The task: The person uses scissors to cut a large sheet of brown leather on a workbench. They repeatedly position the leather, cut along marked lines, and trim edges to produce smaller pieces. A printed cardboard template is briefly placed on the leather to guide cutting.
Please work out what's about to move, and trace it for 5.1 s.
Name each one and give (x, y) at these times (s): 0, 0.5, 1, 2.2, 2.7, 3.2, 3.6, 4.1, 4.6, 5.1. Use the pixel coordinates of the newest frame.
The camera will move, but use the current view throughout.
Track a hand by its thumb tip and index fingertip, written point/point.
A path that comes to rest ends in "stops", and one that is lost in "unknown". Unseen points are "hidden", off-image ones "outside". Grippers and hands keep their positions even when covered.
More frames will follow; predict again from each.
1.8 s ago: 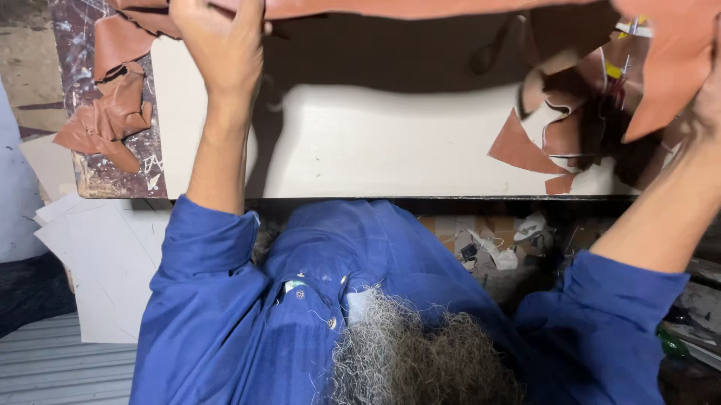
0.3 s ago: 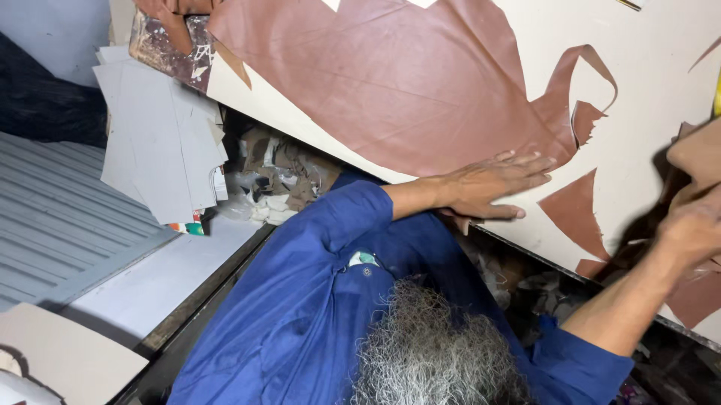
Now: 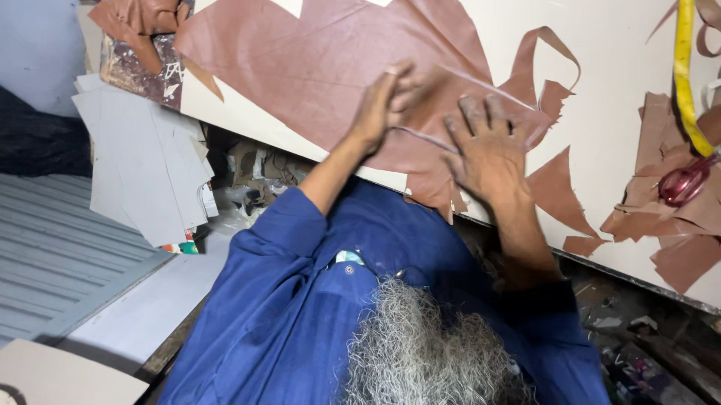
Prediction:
large brown leather sheet: (338, 73) (338, 73) (338, 73) (338, 73) (338, 73) (338, 73) (338, 73) (338, 73) (338, 73) (394, 87)
rectangular brown leather piece: (456, 113) (427, 99) (426, 90) (427, 90) (427, 83) (418, 77) (421, 84) (421, 84) (313, 94) (313, 92)
right hand: (459, 152)/(461, 128) (491, 129)/(503, 121) (491, 126)/(503, 121) (513, 99)/(533, 93) (506, 110)/(524, 94) (425, 134)/(444, 93) (546, 159)/(558, 140) (545, 169)/(549, 158) (360, 163)/(360, 134) (536, 149)/(557, 153)

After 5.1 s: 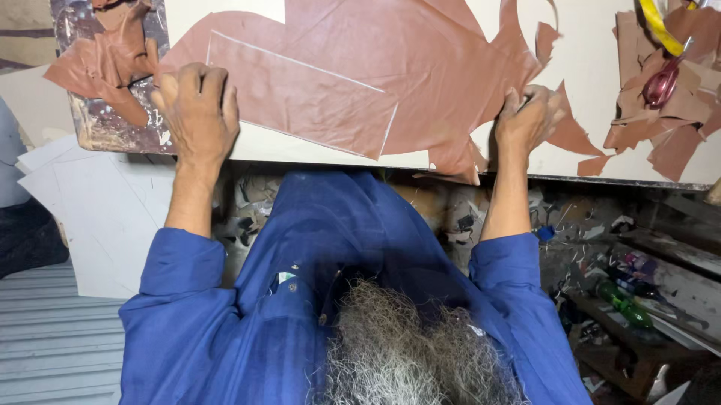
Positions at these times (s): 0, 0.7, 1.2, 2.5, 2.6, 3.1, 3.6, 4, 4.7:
large brown leather sheet: (400, 62) (455, 59) (481, 70) stops
rectangular brown leather piece: (302, 93) (364, 99) (349, 87) (342, 95) (340, 96) (329, 102) stops
red-handled scissors: (667, 77) (667, 77) (667, 77) (667, 77) (667, 77) (693, 54) (673, 72) (454, 209) (425, 177)
left hand: (231, 92)/(226, 81) (286, 97)/(268, 92) (264, 86)/(238, 74) (250, 91)/(218, 81) (249, 89)/(217, 78) (362, 112)/(351, 71) (407, 135)/(414, 88) (400, 131)/(415, 90) (408, 131)/(425, 93)
right hand: (514, 91)/(533, 89) (439, 119)/(458, 116) (421, 107)/(444, 97) (423, 113)/(444, 100) (419, 113)/(440, 98) (648, 75)/(666, 66) (664, 74)/(652, 81) (454, 244)/(455, 239) (408, 200)/(407, 216)

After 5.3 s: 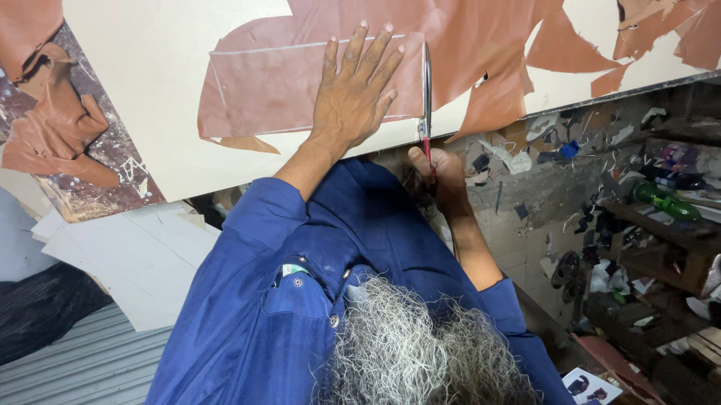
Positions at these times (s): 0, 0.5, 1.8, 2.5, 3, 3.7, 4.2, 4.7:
red-handled scissors: (426, 126) (441, 118) (432, 30) (387, 40) (353, 46) (299, 57) (271, 65) (330, 159)
left hand: (394, 94)/(401, 46) (389, 101)/(395, 59) (382, 115)/(378, 100) (386, 121)/(375, 103) (385, 123)/(374, 102) (383, 120)/(374, 105) (381, 123)/(374, 105) (192, 150)/(184, 134)
right hand: (411, 149)/(419, 174) (444, 136)/(447, 160) (464, 54)/(492, 36) (414, 65)/(442, 43) (385, 68)/(409, 47) (336, 72)/(363, 52) (307, 80)/(335, 47) (362, 169)/(380, 170)

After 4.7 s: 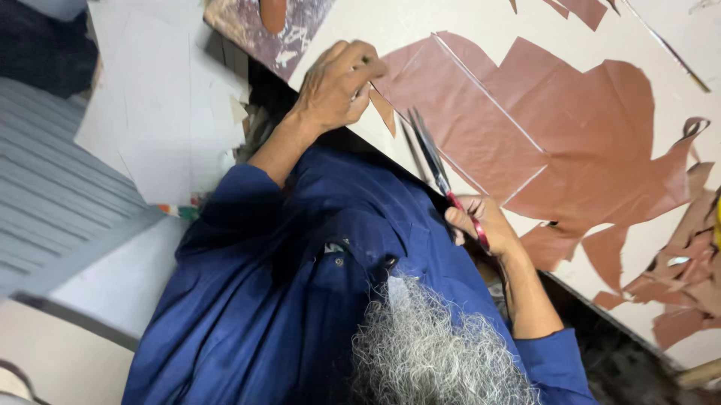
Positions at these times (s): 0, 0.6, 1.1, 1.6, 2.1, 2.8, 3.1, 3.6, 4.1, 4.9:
large brown leather sheet: (563, 141) (559, 124) (569, 155) (585, 150) (585, 150) (585, 150) (585, 150) (585, 150) (570, 144) (544, 125)
rectangular brown leather piece: (464, 118) (464, 118) (464, 118) (464, 118) (466, 124) (481, 169) (564, 202) (720, 309) stops
red-handled scissors: (444, 186) (370, 152) (364, 134) (416, 154) (534, 232) (576, 281) (560, 313) (622, 314) (698, 283) (693, 289)
small pointed leather offcut: hidden hidden hidden (380, 98) (386, 101) (395, 105) stops
left hand: (365, 86)/(378, 74) (382, 91)/(384, 83) (376, 88)/(385, 83) (371, 87)/(370, 86) (420, 85)/(404, 58) (509, 160)/(499, 146) (652, 250)/(660, 231) outside (506, 68)/(503, 45) (547, 120)/(539, 55)
right hand: (446, 210)/(451, 222) (365, 174)/(343, 190) (349, 143)/(333, 165) (387, 173)/(377, 183) (506, 237)/(497, 242) (547, 284)/(540, 289) (532, 318)/(528, 333) (603, 322)/(606, 329) (645, 294)/(663, 288) outside

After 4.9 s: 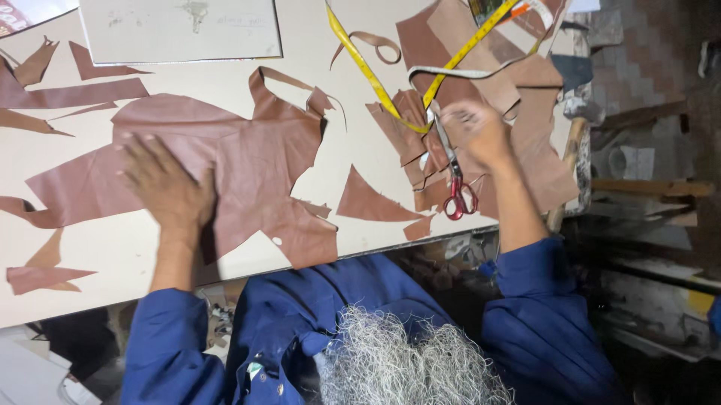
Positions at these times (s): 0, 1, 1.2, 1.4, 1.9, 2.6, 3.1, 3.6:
large brown leather sheet: (214, 169) (188, 169) stops
large white cardboard pattern: (530, 23) outside outside outside outside outside (334, 109) (30, 276)
orange and black printed card: (496, 9) (496, 9) (496, 9) outside outside outside hidden hidden
left hand: (212, 163)/(147, 135) (322, 169)/(295, 136) (320, 170)/(293, 137) (320, 170)/(290, 138) (322, 157)/(294, 122) (330, 153)/(305, 113) (289, 174)/(268, 137) outside
right hand: (441, 117)/(440, 110) outside outside outside unknown

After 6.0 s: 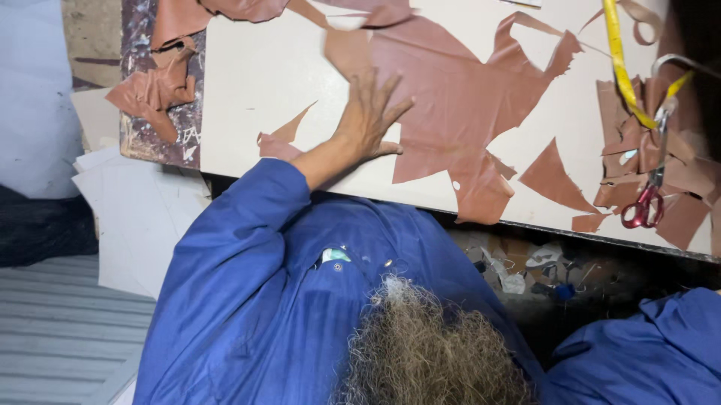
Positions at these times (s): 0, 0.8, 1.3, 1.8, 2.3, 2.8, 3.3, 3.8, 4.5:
large brown leather sheet: (445, 96) (489, 51) stops
yellow printed cardboard template: hidden (433, 51) (535, 11) (528, 137) (515, 161) (485, 157) (473, 155) (472, 145) (426, 130)
left hand: (404, 150)/(413, 93) (281, 36)/(258, 11) unknown
right hand: (683, 43)/(709, 33) (543, 27)/(563, 5) (666, 52)/(644, 20) (707, 252)/(678, 179) (602, 248)/(612, 223) (576, 239)/(581, 216) (581, 239)/(584, 220) (579, 227)/(587, 206) (607, 199)/(617, 170)

